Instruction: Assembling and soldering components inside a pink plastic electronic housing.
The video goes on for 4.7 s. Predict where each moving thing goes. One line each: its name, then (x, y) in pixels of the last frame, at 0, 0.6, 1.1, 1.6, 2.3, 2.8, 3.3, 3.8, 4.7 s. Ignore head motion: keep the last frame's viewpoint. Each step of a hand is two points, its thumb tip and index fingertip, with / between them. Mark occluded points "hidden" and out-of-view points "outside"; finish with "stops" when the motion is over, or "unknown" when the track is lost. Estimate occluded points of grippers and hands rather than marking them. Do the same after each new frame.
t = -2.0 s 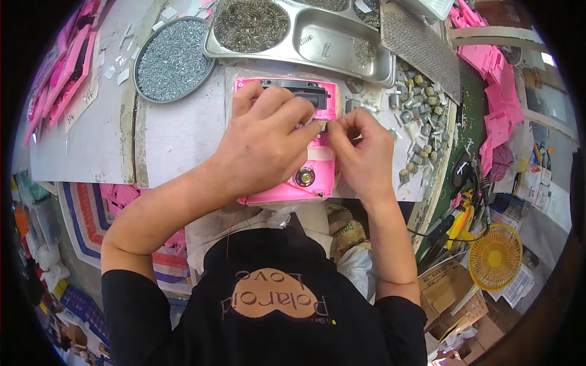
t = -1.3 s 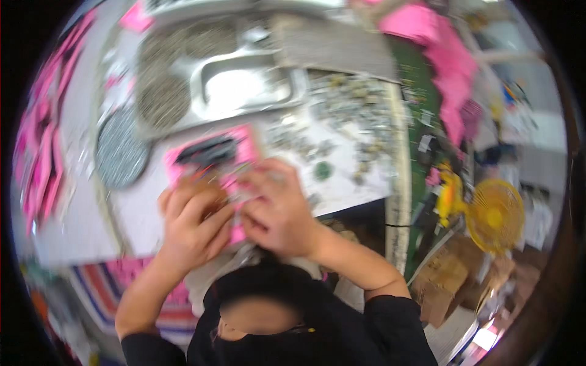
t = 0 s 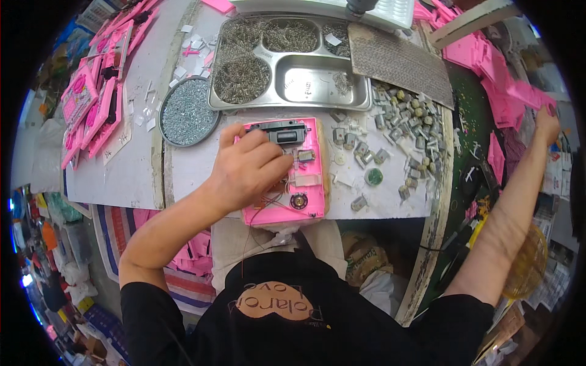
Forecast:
pink plastic back cover: (531, 95) (464, 138) (346, 104) (200, 114) (208, 126) (204, 127) (266, 143) (286, 172) (281, 171)
left hand: (281, 169)/(287, 160) (304, 143)/(318, 130) (312, 174)/(325, 119) (168, 164)/(170, 131) (178, 175)/(181, 141) (175, 178)/(178, 143) (224, 173)/(233, 136) (272, 199)/(236, 146) (258, 228)/(245, 185)
right hand: (543, 103)/(550, 105) (499, 188)/(510, 172) (408, 148)/(427, 107) (308, 164)/(314, 150) (313, 161)/(316, 149) (309, 153)/(313, 149) (321, 171)/(340, 126) (326, 195)/(333, 166) (322, 196)/(308, 166)

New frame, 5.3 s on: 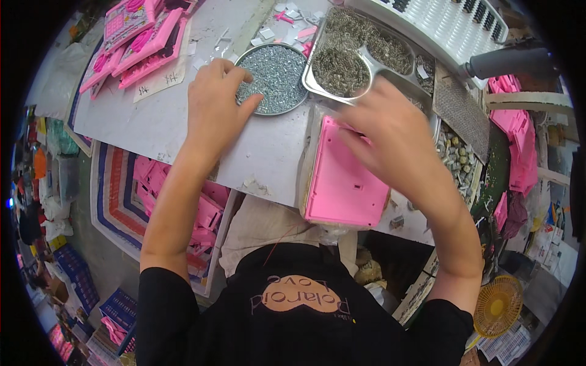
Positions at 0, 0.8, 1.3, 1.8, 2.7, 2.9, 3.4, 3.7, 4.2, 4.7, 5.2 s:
left hand: (258, 94)/(251, 86) (280, 95)/(280, 91) (311, 146)/(306, 149) (309, 148)/(304, 150) (327, 137)/(316, 136) (325, 140)/(314, 139) (305, 143)/(293, 144) (355, 188)/(364, 182) (359, 181)/(376, 170) (246, 78)/(248, 64) (258, 74)/(253, 71)
right hand: (346, 133)/(352, 130) (309, 65)/(313, 63) (401, 142)/(402, 141) (392, 140)/(391, 138) (384, 136)/(395, 136) (400, 133)/(401, 131) (421, 188)/(419, 179) (402, 179)/(403, 173) (405, 203)/(416, 188) (359, 210)/(369, 197) (444, 198)/(453, 183)

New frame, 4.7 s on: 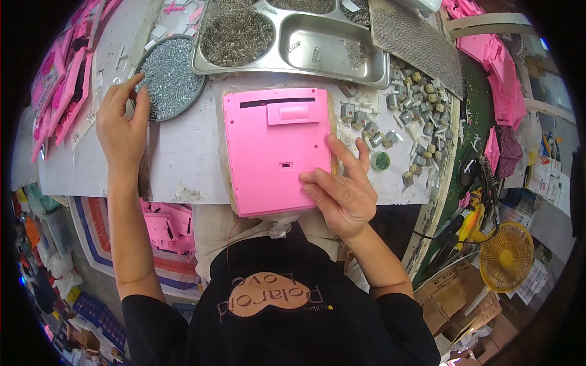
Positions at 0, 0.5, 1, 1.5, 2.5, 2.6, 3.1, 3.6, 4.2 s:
gray electric screwdriver: hidden hidden (489, 33) (500, 272) (480, 282) (478, 276) (477, 287) (424, 287) (407, 265)
left hand: (143, 89)/(141, 74) (155, 79)/(152, 78) (241, 156)/(243, 144) (287, 196)/(287, 186) (293, 198)/(297, 190) (292, 198)/(296, 190) (266, 179)/(262, 173) (282, 184)/(270, 179) (283, 186)/(268, 180)
right hand: (304, 188)/(307, 171) (410, 149)/(419, 128) (503, 39)/outside (453, 324)/(473, 243) (421, 327)/(449, 259) (412, 323)/(440, 256) (418, 317)/(441, 265) (349, 284)/(369, 250) (307, 232)/(334, 224)

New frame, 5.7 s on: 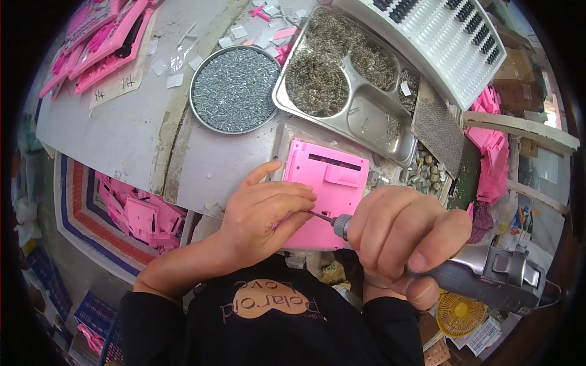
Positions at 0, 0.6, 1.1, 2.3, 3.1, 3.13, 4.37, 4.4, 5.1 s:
gray electric screwdriver: (449, 261) (424, 165) (430, 194) (383, 302) (367, 334) (367, 334) (456, 249) (454, 244) (473, 293)
left hand: (303, 214)/(307, 206) (232, 106)/(230, 99) (237, 111)/(234, 105) (249, 211)/(249, 199) (275, 236)/(271, 233) (275, 237)/(272, 233) (315, 222)/(333, 203) (314, 221)/(333, 203) (306, 174)/(314, 152)
right hand: (415, 310)/(422, 263) (352, 154)/(371, 130) (349, 174)/(368, 165) (303, 293)/(322, 257) (308, 339)/(321, 305) (308, 340)/(321, 302) (411, 212)/(424, 195) (403, 206)/(416, 192) (461, 291)/(473, 261)

